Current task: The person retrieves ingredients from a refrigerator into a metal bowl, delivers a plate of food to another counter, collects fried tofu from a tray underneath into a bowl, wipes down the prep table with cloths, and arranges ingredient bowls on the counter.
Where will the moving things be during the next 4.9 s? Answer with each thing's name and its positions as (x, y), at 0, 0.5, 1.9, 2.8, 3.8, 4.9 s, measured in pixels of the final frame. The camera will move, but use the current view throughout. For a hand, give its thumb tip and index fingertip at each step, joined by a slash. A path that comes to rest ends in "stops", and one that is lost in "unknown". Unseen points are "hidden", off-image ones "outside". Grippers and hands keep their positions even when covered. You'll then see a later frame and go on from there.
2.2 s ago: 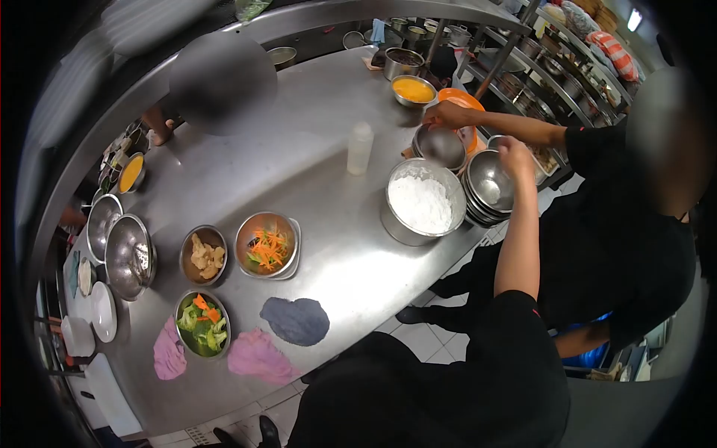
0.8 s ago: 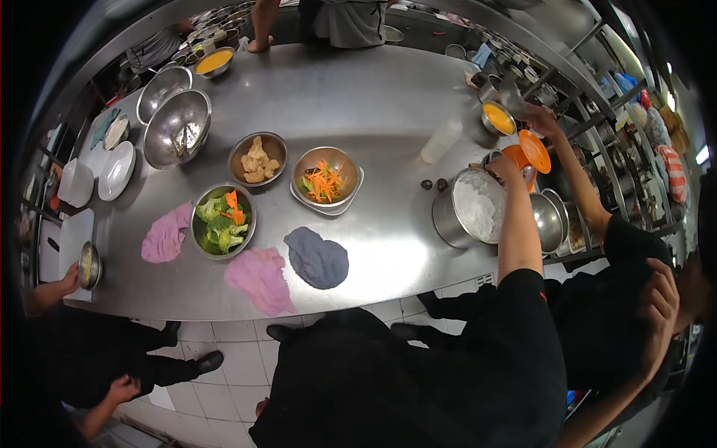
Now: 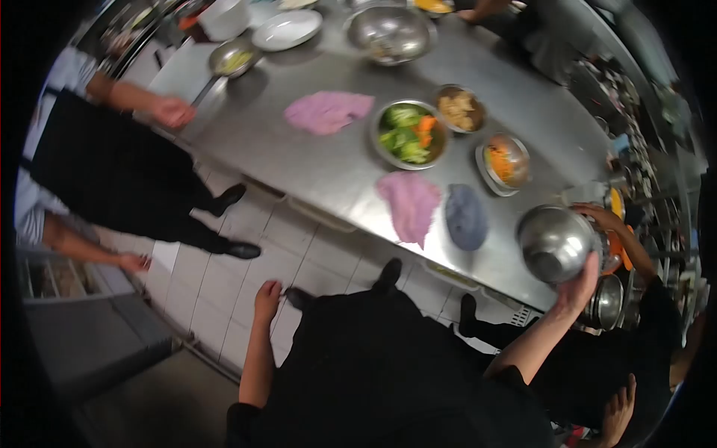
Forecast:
small metal bowl for fried tofu: (557, 243) (266, 285) (291, 232) (292, 234) (298, 234) (299, 235)
left hand: (278, 281)/(279, 282) (255, 277)/(266, 278) (282, 226)/(281, 222) (282, 228)/(283, 223) (287, 226)/(291, 223) (288, 226)/(292, 224)
right hand: (589, 253)/(584, 239) (257, 305)/(257, 299) (309, 189)/(318, 179) (324, 201)/(333, 193) (335, 202)/(334, 196) (344, 193)/(348, 190)

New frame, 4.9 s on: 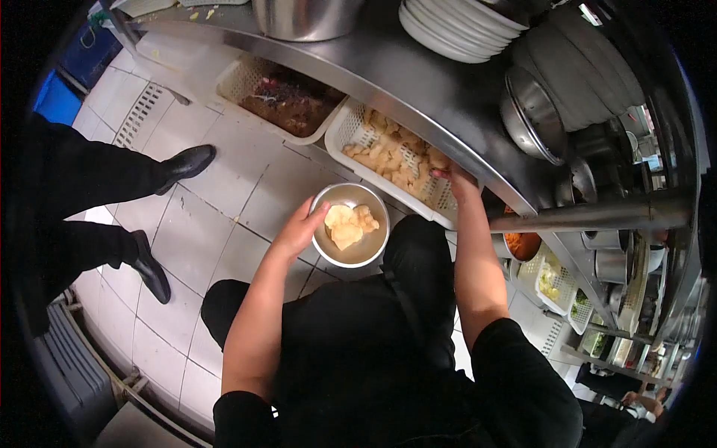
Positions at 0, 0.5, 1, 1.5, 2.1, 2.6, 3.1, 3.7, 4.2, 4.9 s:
small metal bowl for fried tofu: (350, 225) (357, 229) (355, 228) (354, 230) (354, 230) (356, 233) (355, 235) (341, 258) outside hidden
left hand: (328, 200)/(330, 196) (337, 203)/(338, 198) (331, 201)/(335, 198) (329, 203)/(335, 200) (329, 204)/(336, 200) (333, 203)/(338, 202) (332, 207)/(338, 204) (305, 237)/(316, 235) outside/(380, 392) unknown
right hand: (445, 147)/(444, 145) (424, 159)/(431, 149) (426, 188)/(420, 177) (436, 146)/(444, 138) (429, 168)/(437, 162) (438, 173)/(440, 165) (431, 129)/(436, 126) (457, 159)/(431, 160) (588, 266)/(568, 282) (591, 379)/(587, 381)

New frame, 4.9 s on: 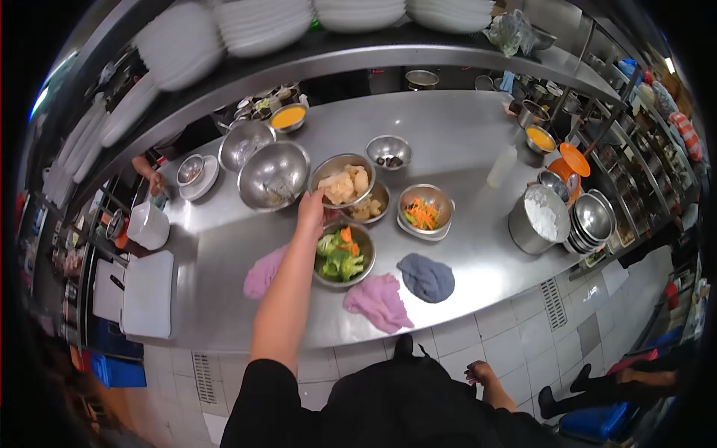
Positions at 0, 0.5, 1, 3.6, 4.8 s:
small metal bowl for fried tofu: (342, 181) (344, 148) (344, 130) stops
metal bowl of browned fried pieces: (369, 205) (369, 205) (345, 178) (318, 153) (318, 153)
gray cloth: (427, 277) (427, 277) (427, 277) (427, 277) (401, 243)
left hand: (322, 185)/(325, 186) (334, 148)/(336, 154) (331, 185)/(331, 182) unknown

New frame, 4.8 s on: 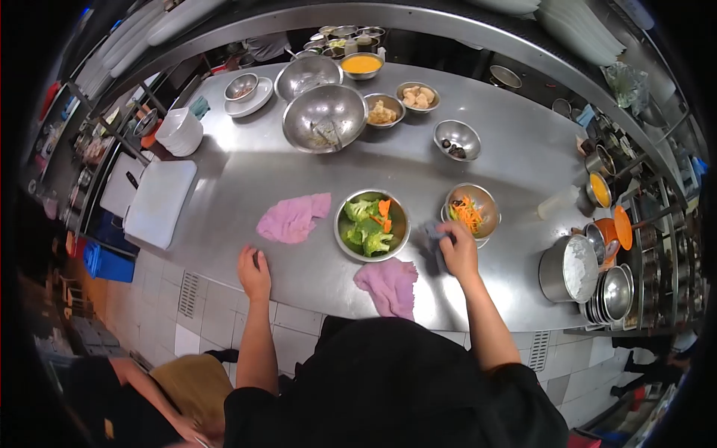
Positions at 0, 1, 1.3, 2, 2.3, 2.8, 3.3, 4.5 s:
metal bowl of broccoli and carrot: (372, 224) (373, 226) (382, 197) stops
gray cloth: (437, 239) (421, 261) (417, 267) (397, 324) (373, 258) (246, 273) (253, 133) (275, 259)
pink cloth: (388, 286) (388, 286) (388, 286) (314, 294) (249, 303) (231, 362) hidden (184, 316)
left hand: (261, 251)/(255, 247) (345, 232)/(344, 225) (355, 217)/(358, 220) (309, 294)/(312, 278) (240, 303)/(237, 288) (224, 351)/(222, 351) (215, 360)/(216, 364) (179, 308)/(180, 308)
right hand: (444, 235)/(442, 226) (412, 213)/(407, 210) (434, 273)/(428, 272) (417, 321)/(409, 314) (378, 275)/(373, 257) (235, 258)/(226, 256) (240, 137)/(245, 130) (258, 282)/(258, 266)

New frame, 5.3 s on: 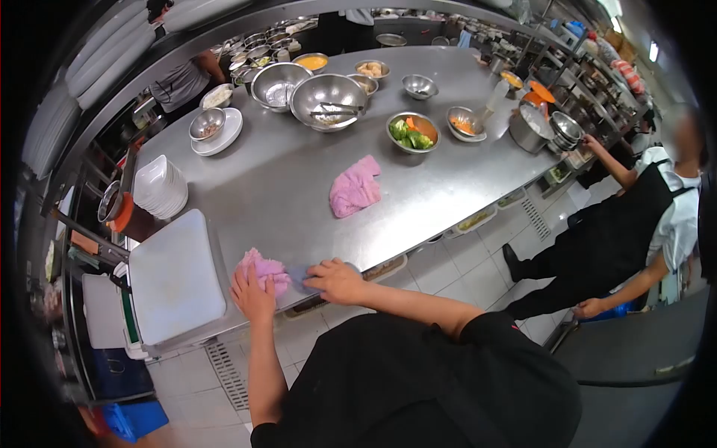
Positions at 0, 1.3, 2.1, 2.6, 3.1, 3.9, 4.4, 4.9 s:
gray cloth: (308, 279) (334, 168) (448, 156) stops
pink cloth: (264, 272) (264, 273) (243, 252) stops
pink cloth: (355, 187) (351, 151) stops
left hand: (269, 276)/(251, 261) (265, 278)/(247, 267) (243, 256)/(227, 244) stops
right hand: (327, 286)/(312, 276) (343, 175)/(341, 165) (448, 165)/(454, 153) stops

